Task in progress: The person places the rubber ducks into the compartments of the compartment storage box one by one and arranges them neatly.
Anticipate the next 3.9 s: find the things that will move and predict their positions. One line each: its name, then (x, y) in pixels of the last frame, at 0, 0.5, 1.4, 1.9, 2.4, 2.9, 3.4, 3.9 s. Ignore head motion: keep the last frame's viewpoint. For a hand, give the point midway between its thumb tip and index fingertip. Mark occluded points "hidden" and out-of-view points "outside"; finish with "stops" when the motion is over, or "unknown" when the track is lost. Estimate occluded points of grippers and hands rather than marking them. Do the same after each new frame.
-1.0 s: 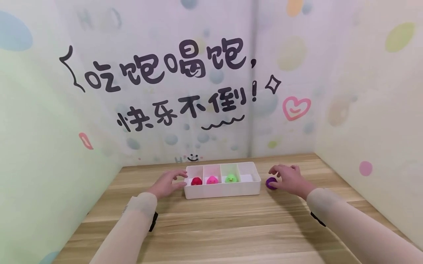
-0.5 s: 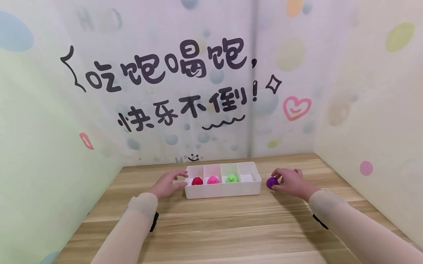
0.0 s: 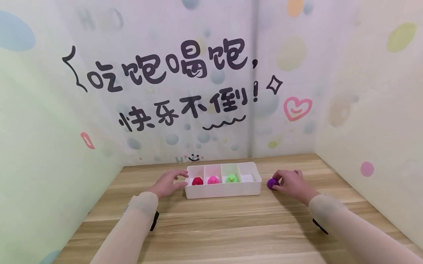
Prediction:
purple rubber duck: (273, 184) (273, 184) (266, 167) (254, 166) (247, 171) (246, 176) stops
right hand: (272, 184) (272, 183) (264, 166) (253, 165) (245, 171) (245, 177) stops

